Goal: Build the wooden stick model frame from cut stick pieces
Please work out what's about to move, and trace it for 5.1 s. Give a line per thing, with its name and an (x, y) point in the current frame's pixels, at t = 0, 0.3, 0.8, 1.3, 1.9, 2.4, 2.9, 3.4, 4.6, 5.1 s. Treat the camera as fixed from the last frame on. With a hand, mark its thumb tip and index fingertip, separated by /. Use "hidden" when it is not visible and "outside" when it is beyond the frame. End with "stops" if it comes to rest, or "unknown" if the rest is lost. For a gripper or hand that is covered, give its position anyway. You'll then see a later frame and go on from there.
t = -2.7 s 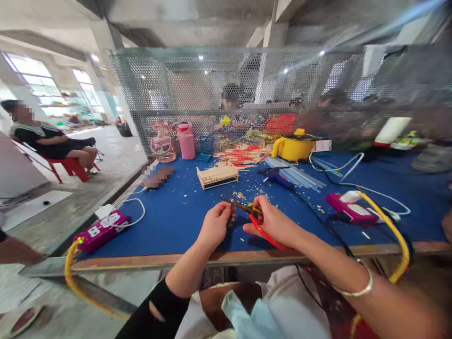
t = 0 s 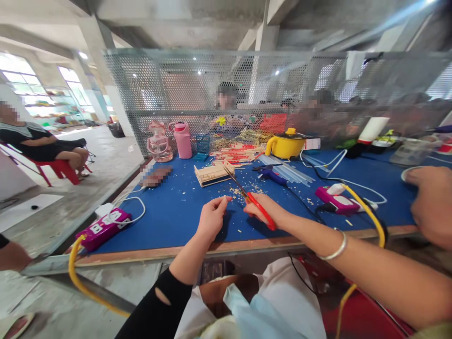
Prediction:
red and yellow handled scissors: (246, 195) (242, 189) (242, 189) (251, 206) (250, 208) (247, 209) (245, 209) (240, 209) (280, 195) (280, 195)
short wooden stick piece: (230, 198) (231, 198) (230, 198) (229, 197) (230, 199) hidden hidden hidden (220, 178) (216, 175)
left hand: (229, 198)/(232, 199) (233, 199)/(233, 198) (239, 206)/(242, 216) (229, 198)/(234, 202) (231, 201)/(236, 206) (230, 205)/(233, 214) (227, 203)/(230, 213) (226, 205)/(232, 209) (219, 181)/(218, 179) (215, 178)/(217, 160)
right hand: (244, 209)/(249, 211) (230, 196)/(233, 204) (237, 203)/(241, 199) (242, 219)/(255, 215) (241, 217)/(257, 218) (244, 218)/(250, 215) (248, 216)/(248, 216) (243, 218)/(243, 219) (220, 177)/(219, 180) (218, 177)/(217, 179)

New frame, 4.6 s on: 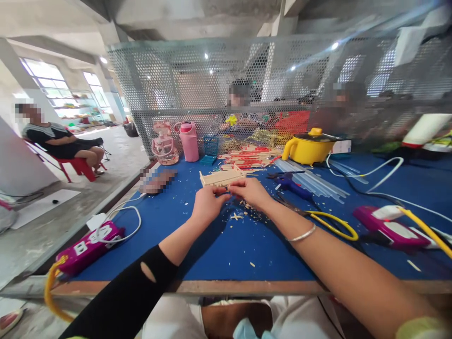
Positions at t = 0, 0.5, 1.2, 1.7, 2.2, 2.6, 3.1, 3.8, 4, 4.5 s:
short wooden stick piece: (228, 188) (223, 184) (222, 182) (224, 183) (221, 184) (222, 184) (227, 198) (240, 234) (242, 239) (237, 236)
left hand: (227, 193)/(226, 190) (222, 187)/(225, 166) (222, 184)/(225, 165) (224, 182)/(226, 165) (213, 171)/(218, 160) (204, 166)/(206, 157) (216, 192)/(216, 177) (241, 232)/(246, 248) (242, 233)/(246, 243) (236, 235)/(237, 236)
right hand: (227, 188)/(226, 190) (225, 186)/(224, 188) (225, 183)/(222, 183) (225, 184)/(222, 183) (224, 183)/(223, 183) (225, 184)/(223, 184) (231, 175)/(232, 180) (239, 235)/(231, 239) (242, 244)/(229, 241) (277, 237)/(278, 262)

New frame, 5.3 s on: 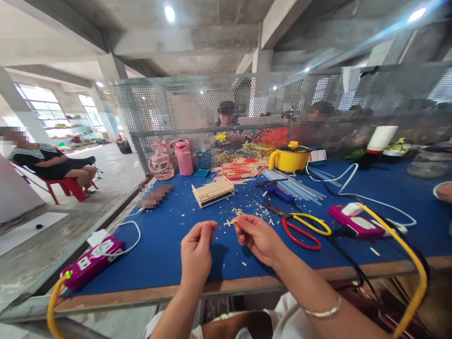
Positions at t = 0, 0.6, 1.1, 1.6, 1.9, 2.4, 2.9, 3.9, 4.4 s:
short wooden stick piece: (232, 221) (232, 236) (232, 211) (219, 191) (214, 194) (213, 193) (217, 192) (227, 225) (229, 226)
left hand: (211, 222)/(218, 227) (230, 234)/(231, 241) (216, 209)/(216, 218) (204, 175)/(203, 186) (213, 190)/(212, 174) (215, 195)/(215, 176) (204, 188)/(206, 181) (228, 224)/(225, 228) (230, 226)/(227, 227)
right hand: (234, 219)/(234, 226) (232, 232)/(230, 239) (229, 205)/(232, 211) (217, 189)/(217, 187) (214, 194)/(214, 192) (214, 193)/(215, 191) (214, 194)/(215, 191) (265, 191)/(266, 188) (290, 222)/(292, 215)

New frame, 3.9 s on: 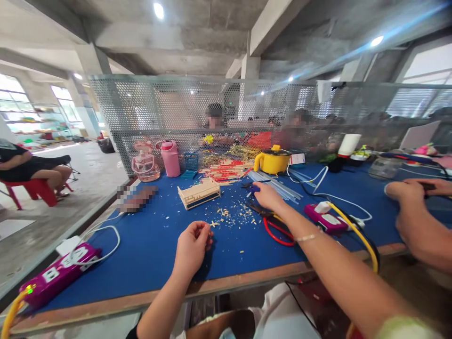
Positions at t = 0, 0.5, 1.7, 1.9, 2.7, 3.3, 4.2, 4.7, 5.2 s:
red and yellow handled scissors: (269, 216) (268, 218) (230, 242) (231, 237) (246, 231) (261, 229) (264, 230) (263, 228) (241, 226)
short wooden stick piece: (211, 226) (213, 227) (215, 231) (216, 232) (227, 245) (245, 236) (247, 238) (245, 237) (228, 242)
wooden stick model frame: (199, 194) (199, 194) (199, 194) (199, 194) (199, 194) (199, 194) (188, 184) (185, 192) (185, 192)
left hand: (211, 225)/(209, 229) (213, 227)/(212, 228) (217, 235)/(212, 231) (220, 237)/(216, 223) (224, 243)/(226, 244) (178, 201)/(178, 193) (191, 183)/(186, 181) (214, 212)/(217, 205) (231, 244)/(238, 240)
right hand: (249, 193)/(249, 189) (271, 221)/(272, 215) (218, 253)/(219, 237) (217, 247)/(219, 233) (229, 237)/(236, 224) (245, 230)/(253, 221) (248, 232)/(256, 222) (246, 231)/(254, 221) (226, 238)/(232, 222)

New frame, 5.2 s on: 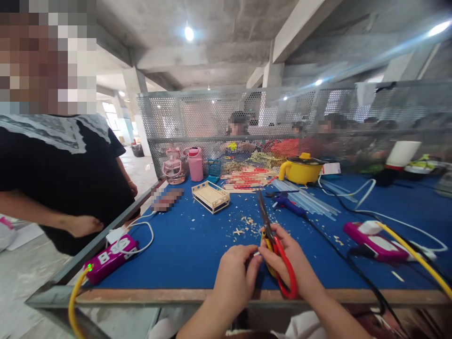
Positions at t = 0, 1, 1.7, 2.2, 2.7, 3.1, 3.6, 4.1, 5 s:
red and yellow handled scissors: (271, 238) (269, 233) (259, 229) (260, 231) (260, 230) (258, 229) (262, 228) (262, 232) (287, 235)
short wooden stick piece: (257, 253) (244, 221) (243, 221) (243, 223) (244, 221) (244, 222) (245, 223) (245, 220) (236, 210)
left hand: (260, 256)/(267, 253) (249, 221)/(247, 226) (242, 219)/(244, 224) (242, 222)/(245, 226) (244, 218)/(245, 228) (242, 216)/(242, 228) (245, 216)/(244, 231) (244, 219)/(244, 229) (234, 212)/(235, 219)
right hand: (256, 248)/(261, 233) (267, 240)/(267, 239) (250, 240)/(255, 229) (261, 240)/(264, 238) (265, 240)/(263, 234) (265, 236)/(268, 237) (266, 240)/(266, 234) (266, 244)/(266, 240) (286, 246)/(301, 247)

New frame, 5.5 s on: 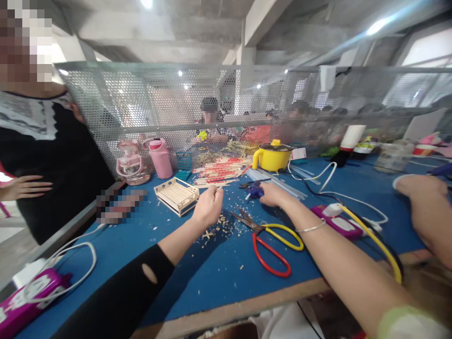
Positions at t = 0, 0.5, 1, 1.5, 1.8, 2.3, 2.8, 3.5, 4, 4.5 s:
short wooden stick piece: (220, 187) hidden hidden hidden hidden (197, 192) (203, 197) (204, 201) stops
blue hot glue gun: (257, 192) (283, 171) (272, 174) (258, 193) stops
dark blue handled cutting pliers: (251, 185) (257, 180) (240, 153) (226, 159) (219, 187) (226, 205) (224, 212) (223, 217) (223, 216) (222, 214)
left hand: (219, 188)/(221, 198) (251, 178)/(247, 174) (233, 159)/(231, 157) (213, 171)/(212, 171) (217, 196)/(215, 196) (198, 194)/(204, 203) (201, 197)/(206, 211) (202, 201)/(206, 216) stops
right hand: (257, 193)/(258, 189) (277, 180)/(275, 178) (273, 183)/(274, 175) (266, 185)/(266, 168) (243, 212)/(220, 185) (237, 231)/(217, 204) (238, 244)/(214, 218) (238, 248)/(212, 218) (233, 243)/(215, 225) (217, 225)/(216, 213)

